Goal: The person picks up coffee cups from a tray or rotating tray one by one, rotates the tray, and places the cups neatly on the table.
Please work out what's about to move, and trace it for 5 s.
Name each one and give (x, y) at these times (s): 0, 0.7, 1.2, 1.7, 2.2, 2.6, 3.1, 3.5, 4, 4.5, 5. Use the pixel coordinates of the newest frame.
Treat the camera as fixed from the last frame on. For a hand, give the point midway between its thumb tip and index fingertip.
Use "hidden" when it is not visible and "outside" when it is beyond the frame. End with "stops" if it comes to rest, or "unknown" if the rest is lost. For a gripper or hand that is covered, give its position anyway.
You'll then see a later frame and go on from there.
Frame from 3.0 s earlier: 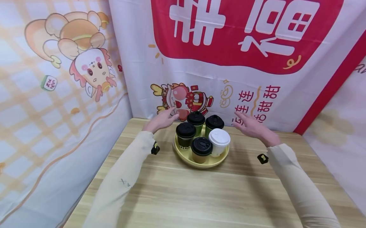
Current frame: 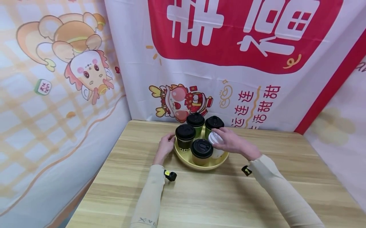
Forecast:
white paper cup with white lid: (217, 144) (219, 142) (227, 133) (241, 129) (253, 128) (261, 129) (271, 134) (276, 139) (284, 144) (290, 146) (294, 148)
right hand: (209, 137) (212, 133) (223, 125) (239, 119) (250, 118) (259, 118) (270, 124) (276, 129) (283, 134) (288, 135) (289, 138)

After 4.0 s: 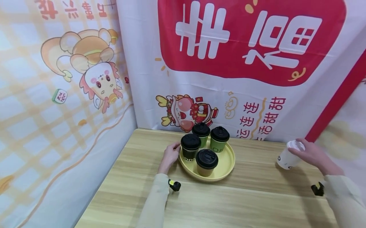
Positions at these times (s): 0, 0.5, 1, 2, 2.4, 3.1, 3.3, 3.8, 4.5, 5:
white paper cup with white lid: (290, 155) (297, 158) (301, 160) (306, 161) stops
right hand: (290, 145) (295, 146) (296, 149) (288, 135) (262, 137) (240, 144) (237, 147) (230, 151) stops

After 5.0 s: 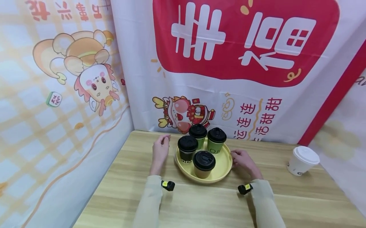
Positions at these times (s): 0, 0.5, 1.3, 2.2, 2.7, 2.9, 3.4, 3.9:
left hand: (167, 136) (174, 134) (198, 152) (213, 181) (206, 182) (203, 181) (199, 180) (193, 179)

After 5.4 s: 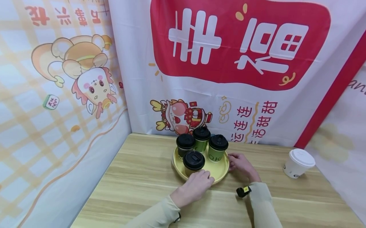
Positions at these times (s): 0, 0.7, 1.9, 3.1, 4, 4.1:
left hand: (205, 183) (198, 183) (205, 182) (195, 182) (194, 153) (189, 147)

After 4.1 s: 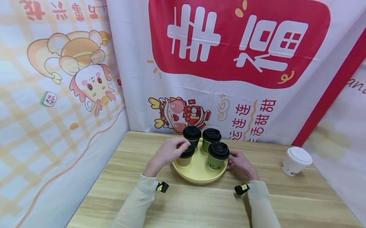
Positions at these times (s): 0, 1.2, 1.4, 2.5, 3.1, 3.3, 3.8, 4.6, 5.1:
left hand: (187, 145) (168, 139) (169, 141) (172, 145) stops
right hand: (222, 155) (222, 155) (222, 155) (224, 154) (232, 139) (230, 137) (216, 141) (208, 148) (211, 146)

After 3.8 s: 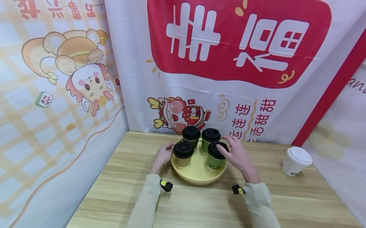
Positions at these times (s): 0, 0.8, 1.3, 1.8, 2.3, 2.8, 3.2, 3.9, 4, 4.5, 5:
green KA paper cup with black lid: (217, 156) (215, 156) (216, 155) (227, 151) (234, 148) (241, 150) (246, 154) (260, 158) (261, 159) (267, 159) (268, 159)
right hand: (216, 141) (208, 149) (211, 147) (224, 141) (233, 138) (239, 140) (243, 143) (256, 147) (258, 148) (263, 149) (264, 149)

